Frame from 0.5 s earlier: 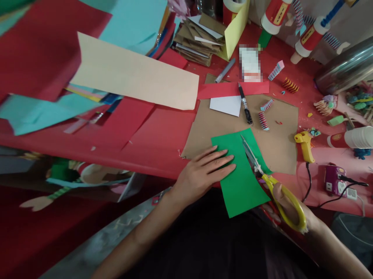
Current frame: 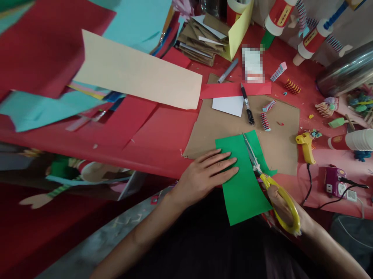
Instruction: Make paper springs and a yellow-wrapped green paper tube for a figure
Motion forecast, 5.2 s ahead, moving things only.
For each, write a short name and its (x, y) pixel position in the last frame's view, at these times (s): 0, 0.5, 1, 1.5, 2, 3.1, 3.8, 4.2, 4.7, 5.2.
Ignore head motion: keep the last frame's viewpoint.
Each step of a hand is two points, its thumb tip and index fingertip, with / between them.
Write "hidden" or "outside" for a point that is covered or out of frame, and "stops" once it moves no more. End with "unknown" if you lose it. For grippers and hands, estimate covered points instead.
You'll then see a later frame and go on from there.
green paper sheet: (242, 178) (234, 179) (202, 108) (221, 121) (221, 121) (197, 127) (279, 109) (275, 103) (292, 119) (309, 106)
yellow and red handled scissors: (267, 180) (266, 180) (259, 191) (265, 203) (290, 180) (305, 163) stops
narrow green paper strip: hidden (270, 151) (270, 151) (273, 154) (207, 64) (183, 86) stops
left hand: (224, 175)/(239, 171) (215, 170)/(233, 163) (180, 119)/(188, 102) (250, 145)/(256, 138) (181, 78)/(173, 76) (211, 121)/(213, 109) (252, 84)/(243, 81) (255, 95)/(246, 100) (249, 110)/(268, 116) (251, 99)/(263, 94)

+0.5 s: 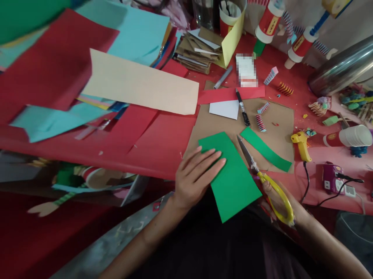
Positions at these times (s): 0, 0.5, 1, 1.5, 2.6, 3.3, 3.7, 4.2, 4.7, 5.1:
green paper sheet: (230, 176) (195, 112) (213, 123) (213, 123) (195, 129) (266, 109) (264, 104) (280, 118) (293, 106) (286, 99)
yellow and red handled scissors: (262, 177) (256, 188) (262, 199) (286, 176) (298, 159) stops
narrow green paper strip: (266, 151) (266, 151) (270, 153) (201, 72) (180, 93) stops
left hand: (213, 170)/(230, 162) (178, 124)/(186, 107) (247, 146)/(253, 138) (178, 86)/(171, 84) (209, 124)/(210, 113) (244, 88)/(236, 86) (248, 98)/(239, 103) (243, 112)/(261, 117) (244, 101)/(255, 97) (251, 108)/(242, 106)
right hand: (259, 180)/(252, 187) (252, 196)/(249, 176) (257, 201)/(252, 182) (277, 181)/(278, 167) (241, 142)/(233, 143) (271, 129)/(266, 126) (263, 114)/(259, 132) (269, 117)/(266, 127) (276, 116)/(272, 114) (276, 116)/(271, 110)

